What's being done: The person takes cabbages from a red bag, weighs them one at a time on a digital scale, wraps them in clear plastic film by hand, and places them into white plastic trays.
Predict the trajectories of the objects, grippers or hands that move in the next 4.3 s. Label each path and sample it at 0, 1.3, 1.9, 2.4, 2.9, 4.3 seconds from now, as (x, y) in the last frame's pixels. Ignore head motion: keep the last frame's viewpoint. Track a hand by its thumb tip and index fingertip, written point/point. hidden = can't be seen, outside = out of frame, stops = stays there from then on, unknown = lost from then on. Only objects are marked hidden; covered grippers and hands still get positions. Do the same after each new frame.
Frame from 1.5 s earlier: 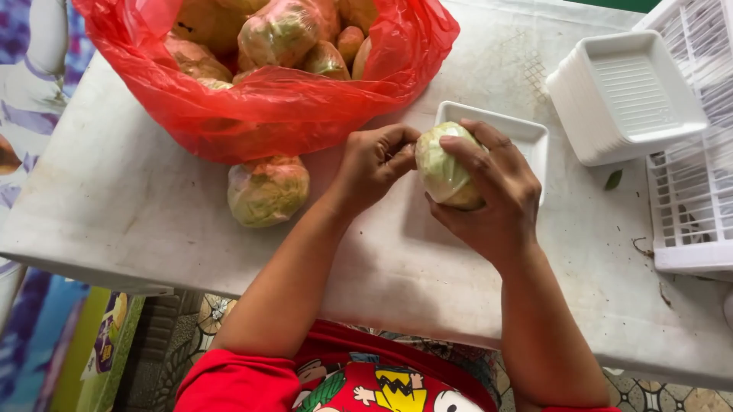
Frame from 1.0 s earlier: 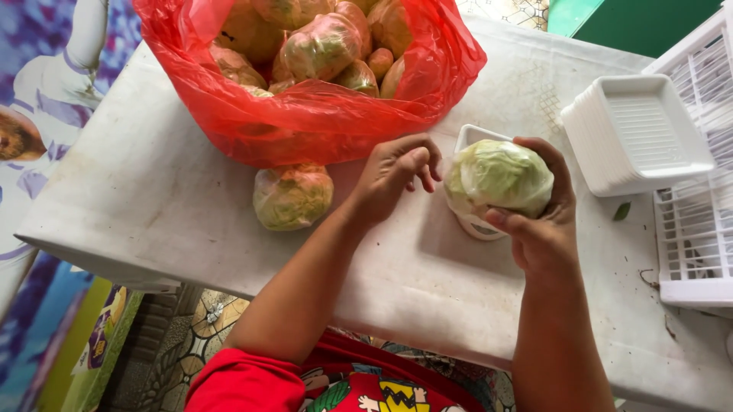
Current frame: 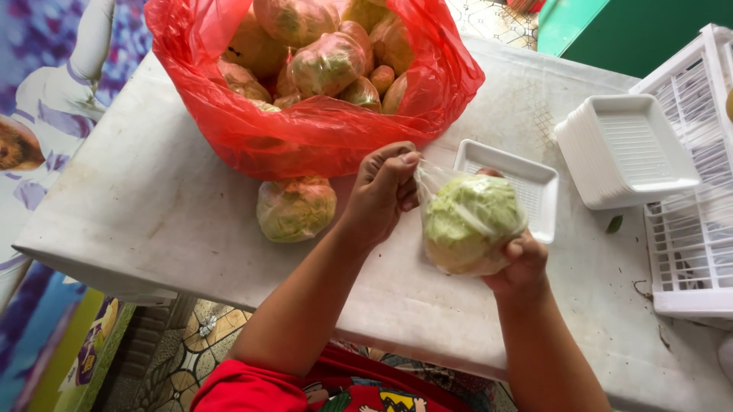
pale green cabbage: (472, 220) (493, 202) (522, 222) (513, 227) (459, 175) (496, 184)
clear plastic wrapper: (458, 217) (476, 214) (526, 244) (504, 236) (473, 221) (444, 132)
left hand: (416, 154)/(403, 178) (454, 229)/(452, 238) (515, 361)/(503, 352) (515, 272)/(482, 157) (465, 198)/(446, 135) (474, 216)/(461, 130)
right hand: (512, 247)/(473, 190) (562, 184)/(559, 187) (623, 195)/(624, 203) (602, 186)/(604, 187) (529, 223)/(526, 186) (484, 259)/(519, 167)

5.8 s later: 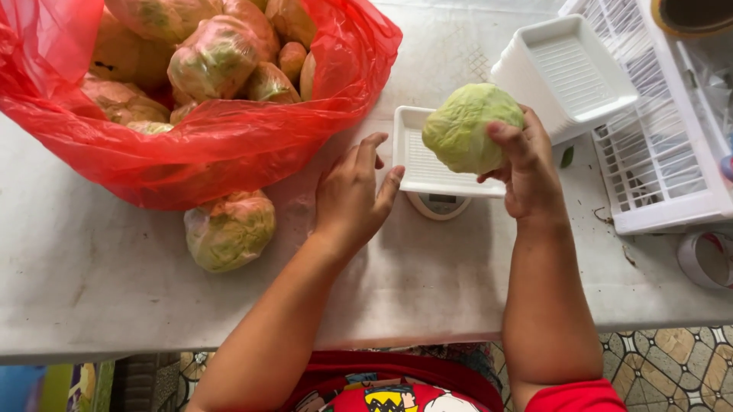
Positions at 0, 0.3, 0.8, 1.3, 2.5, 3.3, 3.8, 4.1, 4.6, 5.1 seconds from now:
pale green cabbage: (472, 128) (447, 149) (451, 151) (451, 151) (451, 151) (466, 152) (624, 225) (611, 215) (618, 215) (594, 229)
white foam tray: (441, 158) (441, 158) (441, 158) (441, 158) (441, 158) (504, 163) (608, 227) (625, 226) (615, 209) (575, 238)
left hand: (397, 169)/(383, 137) (399, 182)/(391, 146) (396, 187)/(387, 149) (392, 171)/(380, 141) (387, 168)/(374, 149) (398, 182)/(387, 145) (453, 194)/(457, 164) (459, 189)/(465, 168) (456, 192)/(456, 167) (424, 212)/(415, 178)
right hand: (493, 119)/(492, 108) (453, 136)/(473, 121) (467, 139)/(481, 122) (544, 116)/(551, 110) (515, 115)/(525, 112) (473, 156)/(503, 100) (651, 227)/(658, 219) (616, 207)/(639, 219) (571, 233)/(610, 196) (577, 109)/(595, 91)

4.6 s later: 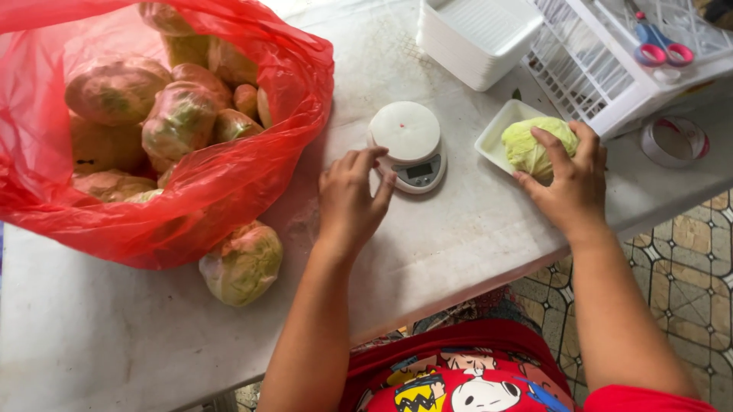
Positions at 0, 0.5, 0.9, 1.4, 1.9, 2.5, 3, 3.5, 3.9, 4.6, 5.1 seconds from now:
pale green cabbage: (538, 147) (529, 161) stops
white foam tray: (521, 143) (497, 190) stops
white foam tray: hidden (480, 24) (467, 26) (467, 31) (459, 54) (392, 152) stops
white foam tray: hidden hidden (461, 15) (476, 13) (481, 26) (466, 45) stops
large film-wrapped cabbage: (180, 120) (180, 120) (180, 120) (180, 120) (180, 120) (180, 120) (180, 120) (180, 120) (185, 145) (340, 152) (366, 133)
left hand: (393, 177)/(386, 155) (381, 205)/(361, 178) (382, 190)/(356, 176) (377, 186)/(355, 173) (366, 182)/(347, 164) (353, 177)/(340, 158) (352, 174)/(344, 160) (307, 184)/(325, 158) (318, 176)/(325, 159) (286, 167)/(344, 133) (353, 177)/(319, 148)
right hand: (519, 177)/(536, 131) (484, 64)/(493, 43) (506, 32)/(504, 33) (513, 36)/(522, 36) (517, 33)/(515, 32) (447, 170)/(447, 169) (445, 169)/(432, 141) (192, 164)/(160, 130) (185, 190)/(158, 134) (345, 219)/(360, 130) (376, 140)/(390, 105)

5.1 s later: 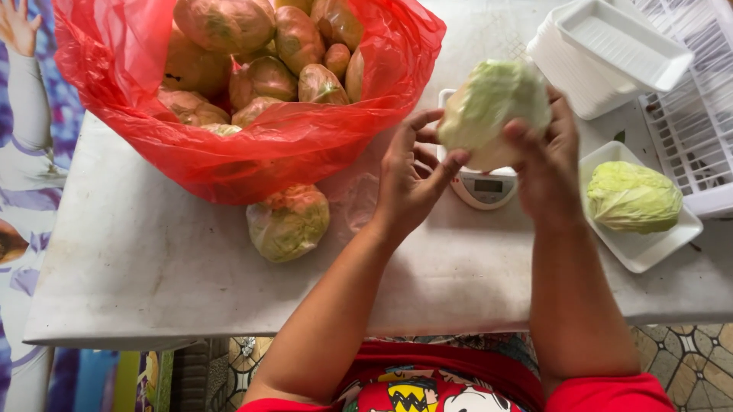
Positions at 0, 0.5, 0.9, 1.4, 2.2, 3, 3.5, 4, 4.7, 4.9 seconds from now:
large film-wrapped cabbage: (495, 114) (501, 114) (504, 126) (510, 125) (495, 119) (182, 85) (164, 129) stops
oval wrapped cabbage: (322, 86) (322, 86) (322, 86) (322, 86) (322, 86) (322, 86) (322, 86) (333, 128) (169, 91) (179, 108)
red plastic bag: (246, 89) (246, 89) (246, 89) (246, 89) (246, 89) (246, 89) (232, 103) (245, 113) stops
left hand: (467, 157)/(436, 115) (452, 164)/(446, 146) (451, 175)/(442, 158) (450, 167)/(442, 151) (462, 177)/(458, 168) (473, 218)/(457, 181) (505, 220)/(479, 169) (493, 223)/(476, 167) (492, 231)/(482, 184) (489, 234)/(480, 190)
right hand: (509, 125)/(527, 91) (508, 97)/(519, 84) (521, 104)/(535, 104) (552, 78)/(566, 88) (479, 144)/(515, 91) (240, 75)/(256, 41) (309, 199)/(290, 183) (327, 153)/(310, 107) (181, 155)/(154, 144) (211, 105)/(143, 93)

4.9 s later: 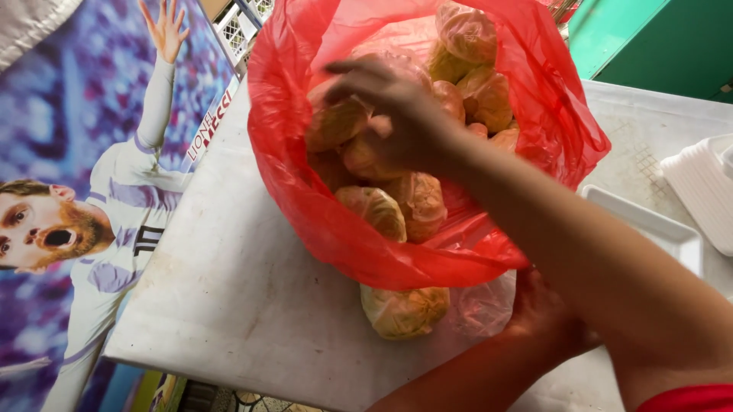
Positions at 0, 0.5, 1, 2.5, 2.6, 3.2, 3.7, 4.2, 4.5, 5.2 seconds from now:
small round wrapped cabbage: hidden hidden hidden hidden hidden hidden hidden hidden (543, 136) (529, 110)
oval wrapped cabbage: (337, 117) (349, 104) stops
tiny wrapped cabbage: (476, 133) (476, 133) (467, 142) (543, 94) (544, 103) (455, 181) stops
red plastic bag: (421, 140) (471, 127) (454, 125) stops
left hand: (601, 307)/(598, 261) (634, 302)/(615, 236) (621, 300)/(606, 238) (619, 292)/(599, 251) (622, 292)/(600, 251) (612, 288)/(593, 248) (611, 283)/(589, 245) (611, 280)/(589, 241) (608, 280)/(587, 237) (594, 260)/(560, 204)
right hand: (379, 123)/(335, 100) (582, 98)/(555, 84) (479, 143)/(485, 123) (521, 58)/(518, 76) (518, 72)/(516, 85) (526, 110)/(538, 94) (510, 112)/(529, 114) (511, 127)/(536, 135) (529, 132)/(523, 134) (540, 135)/(534, 88)

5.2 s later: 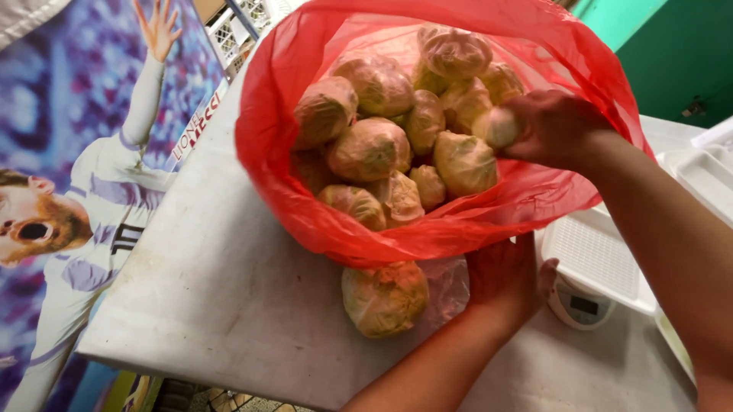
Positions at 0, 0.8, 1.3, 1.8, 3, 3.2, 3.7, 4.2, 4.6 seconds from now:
white foam tray: (599, 257) (599, 257) (599, 257) (694, 276) (619, 259) stops
small round wrapped cabbage: (497, 126) (632, 262) (634, 257) (635, 256) (635, 256) (631, 252) (653, 257) (671, 259) (669, 265)
left hand: (555, 263)/(525, 212) (580, 281)/(564, 259) (595, 286)/(572, 281) (593, 282)/(573, 279) (589, 282)/(565, 283) (587, 283)/(566, 283) (584, 285)/(569, 283) (584, 280)/(563, 280) (581, 267)/(560, 262)
right hand: (507, 149)/(502, 106) (638, 247)/(640, 237) (649, 232)/(629, 232) (700, 257)/(714, 265) (627, 270)/(674, 221) (611, 275)/(650, 224) (640, 278)/(669, 232) (680, 266)/(704, 227) outside

